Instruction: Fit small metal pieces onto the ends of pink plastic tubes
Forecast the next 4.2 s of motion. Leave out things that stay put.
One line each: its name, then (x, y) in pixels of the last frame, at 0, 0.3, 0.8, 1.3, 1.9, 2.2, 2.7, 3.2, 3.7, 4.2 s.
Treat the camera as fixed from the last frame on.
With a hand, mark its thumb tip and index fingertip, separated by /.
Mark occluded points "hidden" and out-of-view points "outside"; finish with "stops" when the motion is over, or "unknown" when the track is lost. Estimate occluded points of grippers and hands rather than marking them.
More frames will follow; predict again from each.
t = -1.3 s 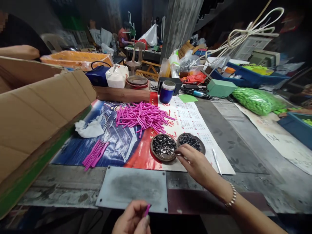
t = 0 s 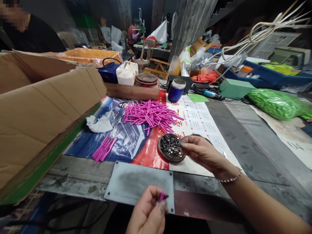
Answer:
pink plastic tube: (161, 198) (165, 174) (165, 182) (170, 202) (187, 215) (186, 219) (187, 223) (186, 222) (185, 222) hidden
small metal piece: (180, 142) (177, 164) (177, 180) (185, 194) (196, 211) hidden hidden hidden hidden hidden
left hand: (165, 198)/(167, 200) (176, 172)/(175, 179) (179, 180)/(174, 190) (184, 206)/(178, 217) (184, 216)/(188, 223) (178, 219)/(184, 230) (176, 221)/(184, 230) (176, 222)/outside (178, 225)/(184, 226) (180, 228)/(186, 220)
right hand: (180, 143)/(181, 146) (178, 165)/(180, 165) (180, 182)/(179, 179) (184, 211)/(181, 212) (199, 206)/(199, 214) (192, 213)/(194, 224) (188, 213)/(193, 223) (185, 220)/(189, 231) (189, 217)/(192, 228) (183, 215)/(194, 229)

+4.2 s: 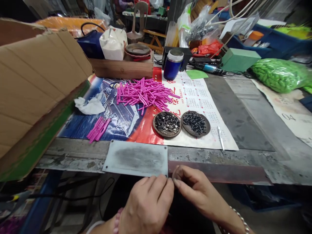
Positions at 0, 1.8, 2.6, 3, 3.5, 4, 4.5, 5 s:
pink plastic tube: hidden hidden (159, 171) (159, 171) (160, 170) (161, 171) (166, 175) (166, 184)
small metal piece: hidden hidden hidden hidden (168, 169) (164, 173) (167, 177) (167, 184)
right hand: (173, 179)/(182, 188) (164, 174)/(165, 180) unknown

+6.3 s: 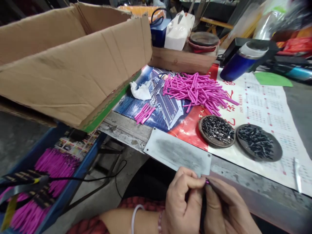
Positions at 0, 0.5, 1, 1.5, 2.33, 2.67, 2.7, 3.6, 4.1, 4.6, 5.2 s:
pink plastic tube: (207, 182) (204, 174) (199, 169) (202, 171) (212, 183) (215, 187) (216, 187) (219, 192) (213, 185) (214, 187) (209, 182)
small metal piece: hidden hidden hidden (205, 177) (212, 185) (217, 189) (217, 189) hidden hidden hidden (212, 186)
left hand: (199, 185)/(210, 194) (199, 178)/(206, 182) (203, 173)/(201, 173) (206, 176)/(203, 174) (205, 186)/(217, 192) (204, 188)/(216, 196) (205, 190)/(216, 197) (207, 196)/(217, 202) (204, 191)/(211, 197) (205, 193)/(216, 198) (202, 188)/(211, 187)
right hand: (208, 191)/(204, 181) (206, 179)/(202, 175) (210, 181)/(203, 174) (212, 179)/(210, 178) (213, 186)/(212, 186) (218, 190)/(213, 188) (219, 191)/(213, 188) (225, 196)/(211, 196) (215, 193)/(208, 183) unknown

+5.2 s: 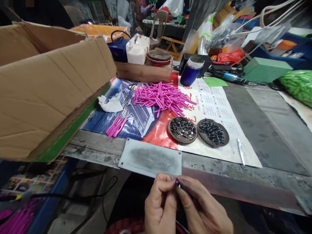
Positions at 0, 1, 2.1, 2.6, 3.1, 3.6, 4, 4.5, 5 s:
pink plastic tube: (176, 183) (180, 184) (176, 182) (183, 189) (177, 186) (177, 183) (176, 184) (177, 187) (179, 190)
small metal piece: (179, 186) (182, 187) (179, 183) (186, 192) (179, 188) (179, 184) hidden hidden hidden
left hand: (172, 191)/(177, 187) (174, 192)/(181, 196) unknown
right hand: (181, 189)/(175, 183) (181, 188)/(178, 188) (181, 188)/(172, 186) (185, 191)/(178, 193) (180, 188)/(175, 190) (179, 185)/(176, 188) (178, 187)/(174, 189) (179, 187)/(174, 196) (180, 190)/(178, 202)

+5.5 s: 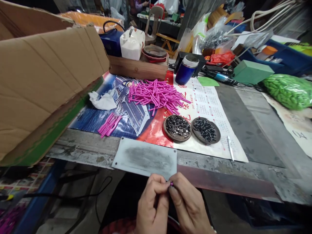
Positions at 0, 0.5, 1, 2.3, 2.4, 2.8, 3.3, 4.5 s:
pink plastic tube: (172, 184) hidden hidden (173, 193) (176, 198) (146, 167) hidden hidden
small metal piece: hidden hidden hidden hidden (177, 202) (148, 169) hidden hidden
left hand: (164, 192)/(171, 194) (167, 193)/(173, 200) (166, 194)/(172, 199) (166, 198)/(171, 203) (169, 198)/(173, 205) (139, 171)/(147, 172) (157, 161)/(166, 166) (173, 192)/(177, 190)
right hand: (172, 188)/(169, 199) (177, 186)/(174, 199) (175, 184)/(174, 206) (176, 186)/(178, 205) (185, 180)/(185, 197) (204, 172)/(214, 162) (202, 190)/(200, 188) (177, 182)/(174, 198)

